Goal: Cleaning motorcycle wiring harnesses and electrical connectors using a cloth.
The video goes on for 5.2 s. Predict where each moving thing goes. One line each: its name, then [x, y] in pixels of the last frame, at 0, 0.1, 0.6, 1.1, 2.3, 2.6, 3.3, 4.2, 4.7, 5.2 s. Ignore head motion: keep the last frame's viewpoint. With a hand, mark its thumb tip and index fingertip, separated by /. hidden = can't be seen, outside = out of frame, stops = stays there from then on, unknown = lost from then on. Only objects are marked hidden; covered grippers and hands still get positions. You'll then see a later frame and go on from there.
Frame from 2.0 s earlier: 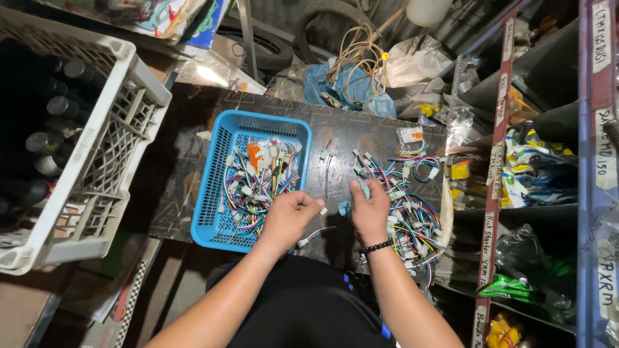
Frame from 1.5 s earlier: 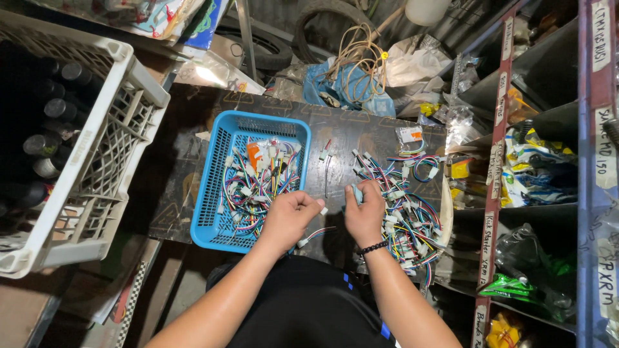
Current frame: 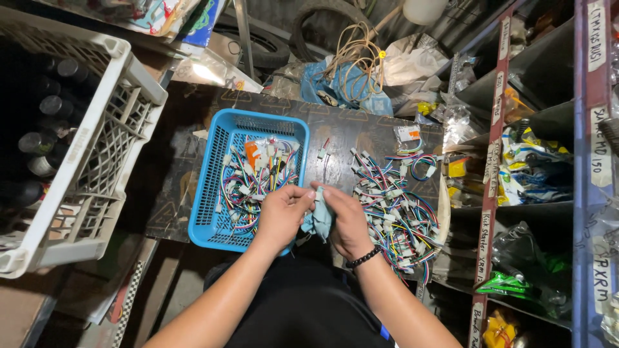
light blue cloth: [318, 217] [320, 214] [316, 217] [322, 217] [342, 222] [341, 230] [315, 219] [330, 226] [360, 218] [357, 217]
small white connector with dark wire: [314, 195] [313, 195] [309, 195] [319, 203] [327, 203] [330, 204] hidden hidden hidden hidden
left hand: [312, 197]/[313, 195] [309, 195]/[310, 193] [311, 202]/[304, 194] [318, 208]/[315, 198] [328, 210]/[328, 199] [329, 210]/[329, 199] [308, 205]/[311, 200] [328, 215]/[329, 211] [349, 210]/[347, 205] [356, 202]/[357, 202]
right hand: [329, 193]/[320, 182] [329, 192]/[326, 181] [325, 195]/[319, 186] [330, 192]/[321, 203] [348, 213]/[334, 192] [344, 217]/[338, 195] [318, 202]/[313, 191] [340, 207]/[331, 209] [363, 201]/[362, 192] [362, 202]/[356, 199]

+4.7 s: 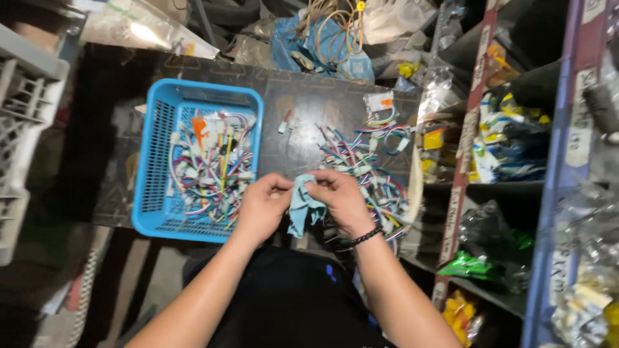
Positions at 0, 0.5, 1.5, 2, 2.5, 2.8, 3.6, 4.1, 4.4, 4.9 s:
light blue cloth: [304, 204] [301, 203] [266, 190] [246, 200] [238, 205] [232, 208] [237, 205] [308, 223] [339, 213] [368, 200]
left hand: [294, 195]/[294, 189] [299, 186]/[302, 186] [261, 187]/[271, 173] [247, 191]/[246, 178] [236, 181]/[239, 183] [236, 188]/[237, 191] [233, 185]/[232, 189] [299, 208]/[299, 207] [324, 205]/[328, 200] [360, 180]/[362, 173]
right hand: [305, 186]/[308, 175] [306, 187]/[301, 183] [272, 174]/[279, 170] [248, 170]/[248, 167] [236, 175]/[235, 172] [236, 179]/[234, 176] [240, 184]/[237, 183] [312, 196]/[314, 198] [336, 201]/[343, 196] [370, 190]/[374, 186]

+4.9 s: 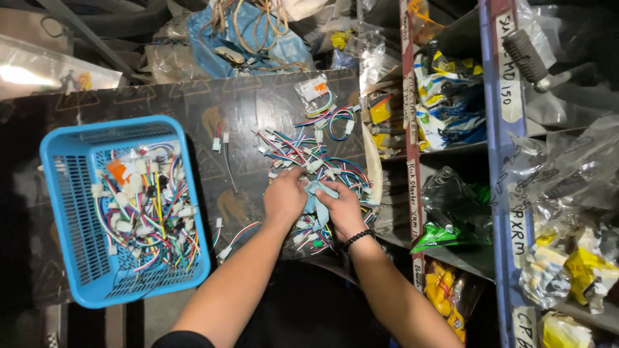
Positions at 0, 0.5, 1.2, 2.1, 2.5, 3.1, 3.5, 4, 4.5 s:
light blue cloth: [318, 200] [328, 191] [291, 197] [256, 214] [229, 219] [215, 242] [229, 220] [216, 229] [217, 260]
multicolored wiring harness with white connectors: hidden [316, 161] [259, 177] [188, 204] [206, 206] [196, 222] [203, 203] [207, 217] [206, 240]
left hand: [303, 183]/[304, 174] [314, 168]/[310, 162] [260, 180]/[255, 169] [172, 194]/[161, 175] [211, 214]/[205, 190] [212, 226]/[213, 218] [206, 216]/[202, 203] [215, 219]/[213, 207] [214, 246]/[210, 240]
right hand: [316, 190]/[322, 183] [329, 180]/[332, 175] [304, 184]/[305, 178] [264, 196]/[266, 194] [248, 186]/[238, 189] [215, 207]/[212, 204] [245, 183]/[237, 180] [221, 206]/[223, 201] [220, 230]/[211, 229]

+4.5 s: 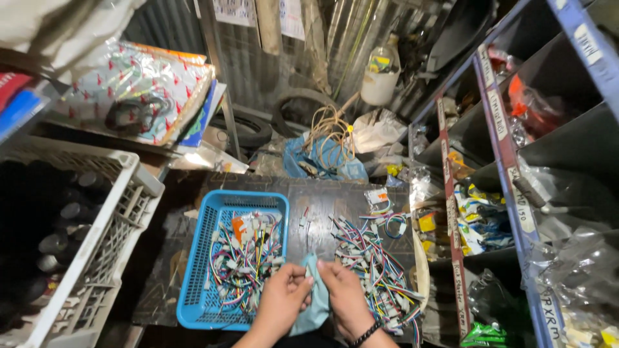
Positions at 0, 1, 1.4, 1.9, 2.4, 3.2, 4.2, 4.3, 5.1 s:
light blue cloth: [312, 295] [313, 295] [309, 294] [306, 254] [303, 242] [304, 241] [307, 266] [305, 265] [303, 261]
multicolored wiring harness with white connectors: [307, 276] [306, 279] [303, 277] [296, 237] [295, 229] [295, 233] [300, 252] stops
left hand: [311, 284]/[308, 279] [308, 284]/[307, 277] [306, 283]/[305, 275] [297, 246]/[296, 237] [297, 238]/[296, 228] [298, 242]/[301, 235] [303, 257]/[301, 252] stops
right hand: [321, 269]/[312, 270] [312, 271]/[309, 271] [307, 270]/[306, 270] [300, 229]/[300, 229] [304, 224]/[299, 225] [305, 228]/[302, 226] [309, 241]/[307, 245] stops

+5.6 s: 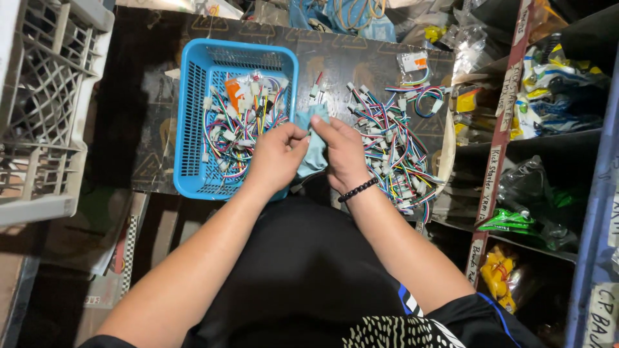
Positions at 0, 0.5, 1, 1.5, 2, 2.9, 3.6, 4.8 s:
light blue cloth: [311, 143] [308, 145] [308, 142] [311, 142] [312, 143] [317, 132] [329, 115] [331, 116]
multicolored wiring harness with white connectors: [307, 138] hidden hidden hidden hidden [313, 126] [309, 116] [307, 108]
left hand: [307, 143]/[308, 139] [304, 147]/[306, 146] [307, 145]/[308, 145] [307, 147]/[307, 146] [308, 147]/[309, 146] [311, 134]/[313, 135] [304, 127]/[311, 128] [296, 116]/[305, 115]
right hand: [316, 117]/[314, 123] [317, 120]/[313, 132] [321, 108]/[312, 122] [311, 114]/[305, 122] [315, 113]/[305, 122] [339, 105]/[322, 112] [349, 92]/[337, 104] [360, 96]/[343, 95]

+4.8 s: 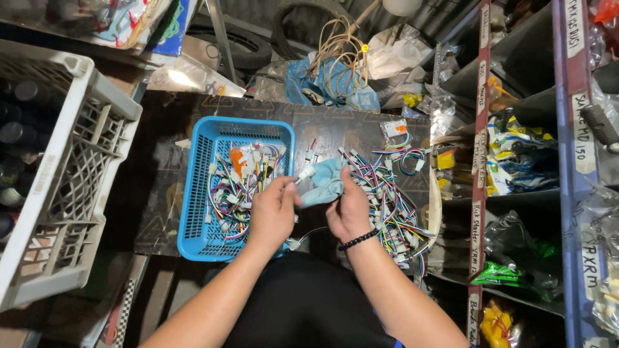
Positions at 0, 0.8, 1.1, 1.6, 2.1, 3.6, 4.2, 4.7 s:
light blue cloth: [322, 183] [320, 188] [323, 183] [318, 184] [316, 179] [339, 183] [349, 182] [353, 188]
multicolored wiring harness with white connectors: [301, 179] [303, 194] [307, 194] [308, 194] [313, 199] [319, 205] [323, 204] [320, 211]
left hand: [291, 187]/[299, 185] [304, 198]/[311, 194] [307, 199]/[312, 199] [308, 203]/[310, 202] [311, 205]/[314, 203] [312, 211]/[314, 210] [315, 215]/[316, 213] [311, 219]/[314, 206]
right hand: [346, 166]/[332, 165] [325, 175]/[316, 181] [324, 171]/[321, 187] [314, 178]/[314, 186] [331, 176]/[329, 184] [358, 168]/[353, 171] [367, 170]/[363, 173] [376, 176]/[364, 172]

